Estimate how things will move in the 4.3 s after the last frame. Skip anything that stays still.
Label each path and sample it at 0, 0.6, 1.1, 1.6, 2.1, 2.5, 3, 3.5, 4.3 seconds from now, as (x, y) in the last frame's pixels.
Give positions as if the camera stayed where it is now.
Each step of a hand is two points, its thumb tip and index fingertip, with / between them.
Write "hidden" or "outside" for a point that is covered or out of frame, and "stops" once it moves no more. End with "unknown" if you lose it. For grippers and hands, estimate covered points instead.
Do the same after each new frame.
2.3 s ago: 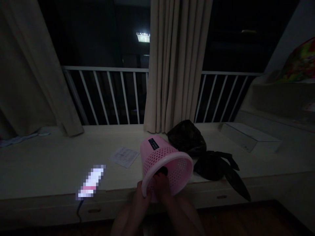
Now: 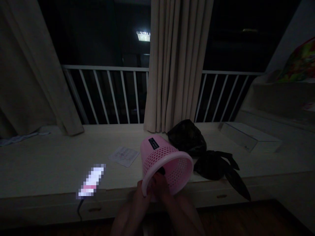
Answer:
left hand: (150, 186)/(147, 181) (150, 188)/(147, 182) (151, 186)/(147, 180) (148, 186)/(143, 179) (147, 186)/(144, 179) (148, 187)/(146, 179) (147, 189)/(146, 181) (146, 190)/(145, 181) (143, 186)/(141, 182)
right hand: (153, 180)/(150, 178) (156, 179)/(152, 177) (158, 177)/(157, 176) (158, 179)/(157, 177) (158, 179)/(156, 177) (157, 179)/(155, 177) stops

